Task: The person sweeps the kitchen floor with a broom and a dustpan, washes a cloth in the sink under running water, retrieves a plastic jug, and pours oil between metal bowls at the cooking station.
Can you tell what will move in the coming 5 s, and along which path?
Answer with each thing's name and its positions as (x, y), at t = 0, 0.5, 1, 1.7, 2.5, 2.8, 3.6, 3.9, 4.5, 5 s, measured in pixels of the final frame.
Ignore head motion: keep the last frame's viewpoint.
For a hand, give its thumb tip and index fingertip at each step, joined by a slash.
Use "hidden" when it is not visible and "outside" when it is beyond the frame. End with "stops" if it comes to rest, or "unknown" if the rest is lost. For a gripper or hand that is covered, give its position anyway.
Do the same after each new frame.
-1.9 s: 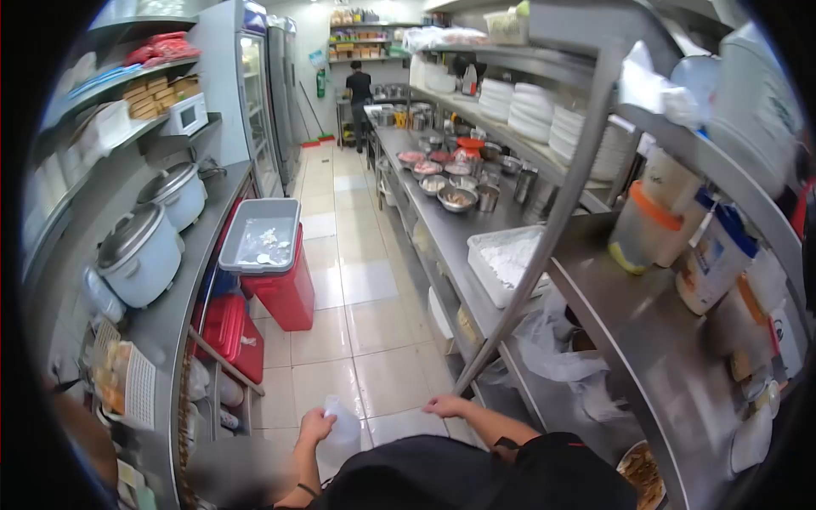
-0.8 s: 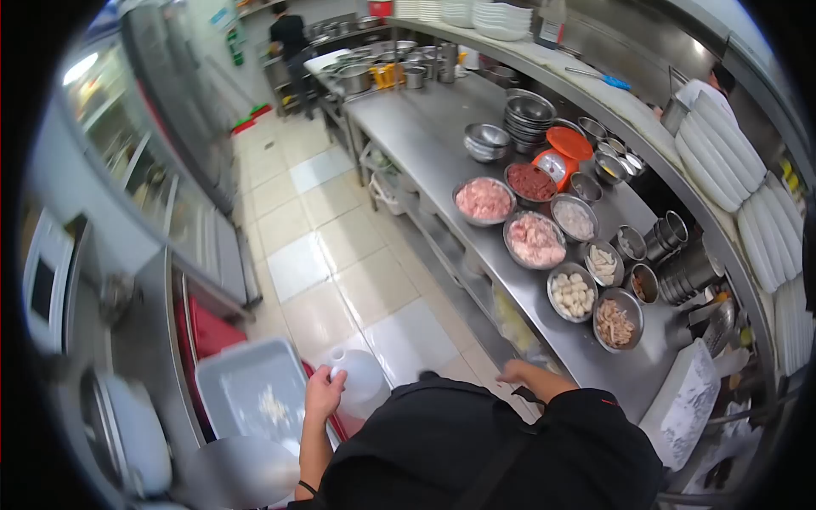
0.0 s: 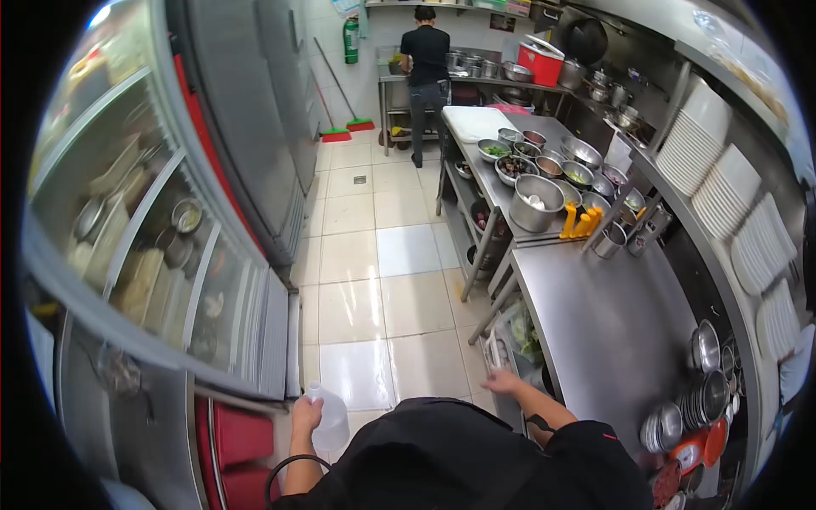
translucent white plastic jug: (328, 419) (343, 279) (344, 201) (429, 94) (465, 76) (479, 72) (495, 67) stops
left hand: (319, 400)/(312, 406) (336, 273)/(331, 281) (343, 199)/(339, 201) (426, 94)/(424, 95) (469, 75)/(471, 75) (487, 67)/(487, 68) (505, 57)/(506, 57) stops
right hand: (479, 385)/(488, 383) (446, 255)/(454, 263) (476, 120)/(487, 121) (477, 104)/(489, 109) (480, 107)/(493, 111) (480, 108)/(493, 113) (520, 104)/(530, 108) stops

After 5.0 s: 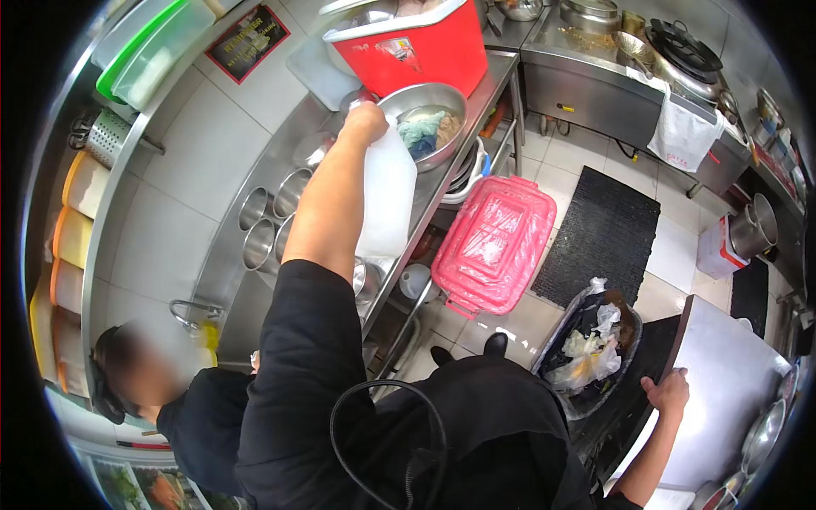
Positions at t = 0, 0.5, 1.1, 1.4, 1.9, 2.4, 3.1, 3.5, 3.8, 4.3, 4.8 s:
translucent white plastic jug: (386, 191) (386, 204) (379, 198) (385, 182) (548, 160) (599, 188) (588, 189) (562, 175) (532, 176) (565, 169) (531, 108)
left hand: (380, 126)/(376, 124) (387, 140)/(377, 140) (379, 138)/(376, 130) (378, 111)/(369, 112) (537, 91)/(526, 99) (597, 168)/(589, 166) (587, 171)/(581, 169) (554, 161)/(550, 161) (533, 160)/(528, 160) (560, 162)/(552, 161) (539, 122)/(536, 116)
right hand: (647, 385)/(679, 374) (648, 385)/(679, 375) (640, 381)/(659, 386) (651, 392)/(665, 389) (651, 388)/(665, 388) (671, 372)/(689, 364) (670, 375)/(685, 370) (674, 366)/(682, 368) (670, 372)/(686, 375) (630, 237)/(637, 232) (690, 257)/(695, 258)

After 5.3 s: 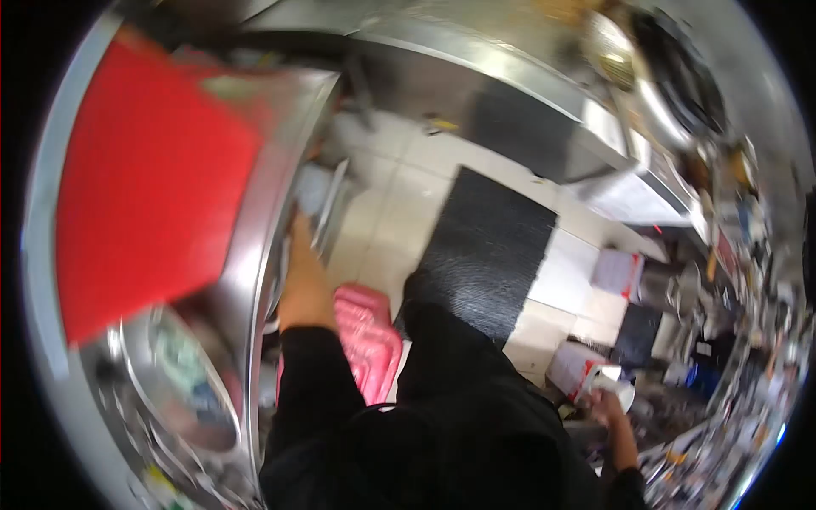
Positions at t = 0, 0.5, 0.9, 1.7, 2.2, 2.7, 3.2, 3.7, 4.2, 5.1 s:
left hand: (299, 191)/(283, 192) (441, 236)/(412, 215) (624, 300)/(618, 282) (719, 342)/(715, 337) (716, 345)/(710, 339) (723, 332)/(717, 328) (714, 324)/(707, 319) (714, 319)/(708, 317) (719, 318)/(713, 316) (719, 327)/(712, 325)
right hand: (587, 392)/(587, 392) (607, 397)/(610, 392) (678, 408)/(678, 403) (678, 410)/(675, 411) (662, 381)/(656, 386) (729, 328)/(727, 328) (734, 317)/(732, 319) (738, 317)/(735, 313) (745, 333)/(741, 331) (737, 373)/(734, 371)

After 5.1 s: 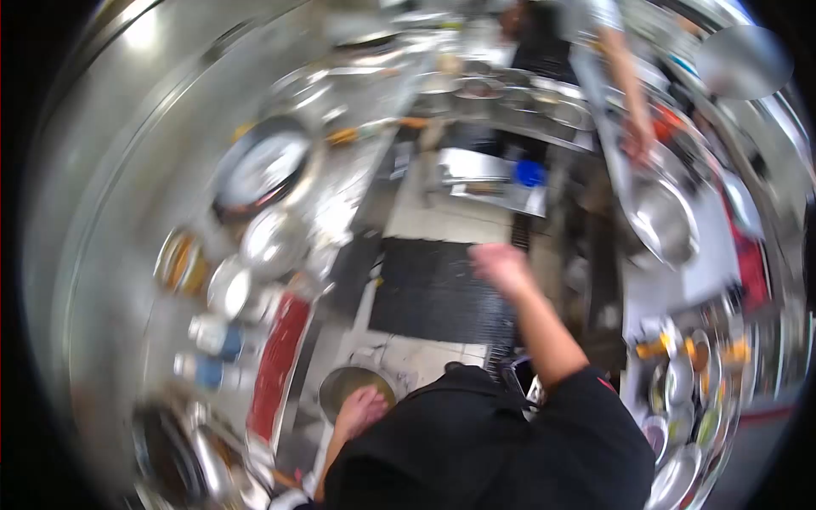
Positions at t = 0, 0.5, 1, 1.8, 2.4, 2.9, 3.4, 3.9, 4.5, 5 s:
large shiny steel mixing bowl: (660, 221) (660, 221) (666, 246) (531, 235) (229, 284) (119, 352) (170, 356) (177, 361) stops
oil-stained steel mixing bowl: (181, 261) (181, 261) (181, 261) (181, 261) (181, 261) (181, 261) (181, 261) (175, 264) (188, 260) (199, 264)
left hand: (373, 391)/(378, 389) (361, 365)/(367, 361) (332, 388)/(338, 383) (271, 463)/(252, 453) (216, 445)/(203, 424) (125, 409)/(125, 401) (165, 389)/(169, 387) (161, 318)/(161, 314) (178, 288)/(181, 287) (154, 287)/(156, 285)
right hand: (479, 253)/(478, 259) (646, 240)/(634, 247) (655, 253)/(652, 257) (568, 296)/(561, 286) (289, 342)/(281, 327) (164, 366)/(170, 356) (214, 349)/(221, 344) (169, 329)/(176, 323) (188, 312)/(199, 306) (190, 285)/(201, 286)

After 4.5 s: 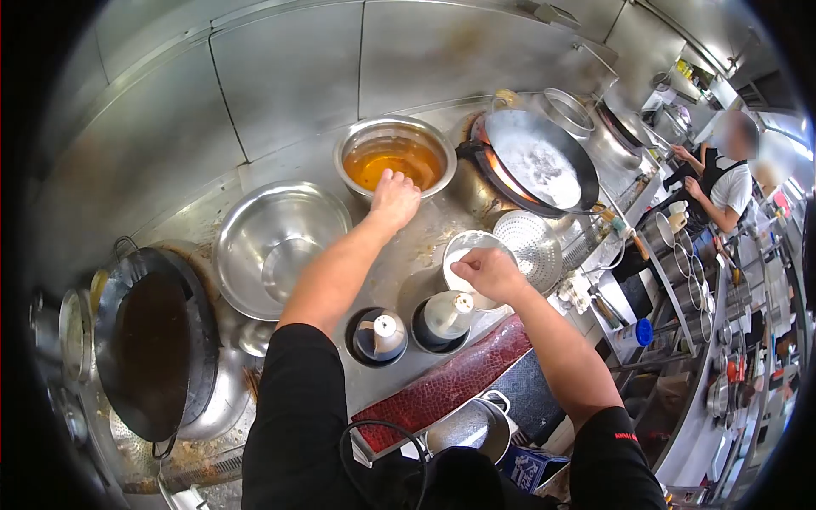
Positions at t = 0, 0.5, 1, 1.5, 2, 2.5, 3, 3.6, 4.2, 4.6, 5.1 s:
oil-stained steel mixing bowl: (395, 161) (403, 177) (403, 179) (412, 164) (397, 136) (308, 210) (225, 286) (217, 313) (211, 311) (203, 290) (199, 254)
left hand: (409, 199)/(407, 198) (366, 158)/(365, 157) (345, 164)/(340, 160) (355, 150)/(344, 150) (295, 147)/(292, 149) (182, 251)/(184, 272) (117, 326)/(124, 350) (119, 316)/(122, 336) (114, 289)/(116, 308) (117, 251)/(118, 271) (134, 194)/(137, 215)
right hand: (455, 267)/(463, 267) (447, 222)/(447, 229) (434, 208)/(439, 208) (454, 191)/(457, 194) (484, 163)/(485, 162) (430, 239)/(430, 239) (322, 297)/(319, 302) (300, 299)/(295, 303) (297, 295)/(292, 301) (293, 304)/(288, 308) (337, 416)/(322, 420)

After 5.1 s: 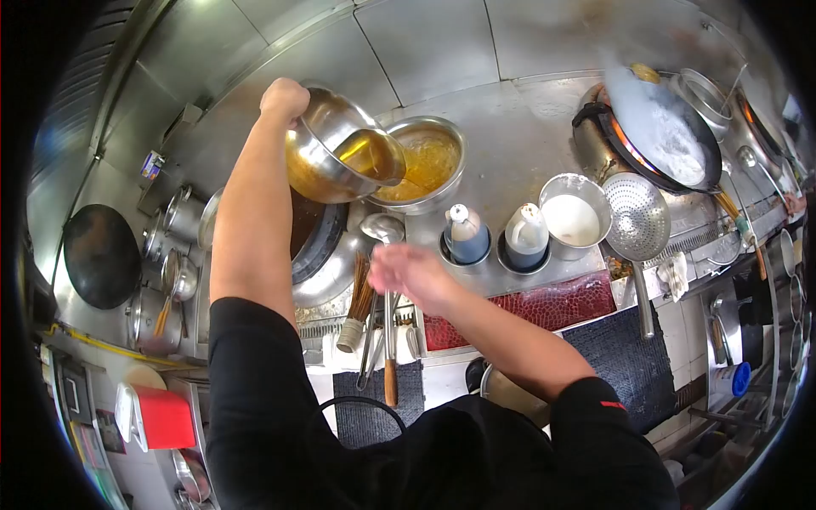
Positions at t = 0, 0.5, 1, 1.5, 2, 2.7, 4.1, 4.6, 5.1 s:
large shiny steel mixing bowl: (420, 166) (420, 166) (420, 166) (420, 166) (420, 166) (412, 163) (499, 115) (499, 115) hidden
oil-stained steel mixing bowl: (340, 147) (366, 130) (381, 115) (356, 135) (353, 135) (677, 199) hidden hidden hidden
left hand: (298, 98)/(298, 109) (336, 80)/(336, 73) (349, 74)/(347, 69) (300, 140)/(298, 143) (306, 160)/(301, 165) (379, 196)/(383, 199) unknown
right hand: (387, 253)/(377, 255) (520, 381)/(515, 377) (506, 367)/(503, 354) (516, 337)/(515, 325) (424, 145)/(436, 149) (720, 293)/(716, 285) unknown

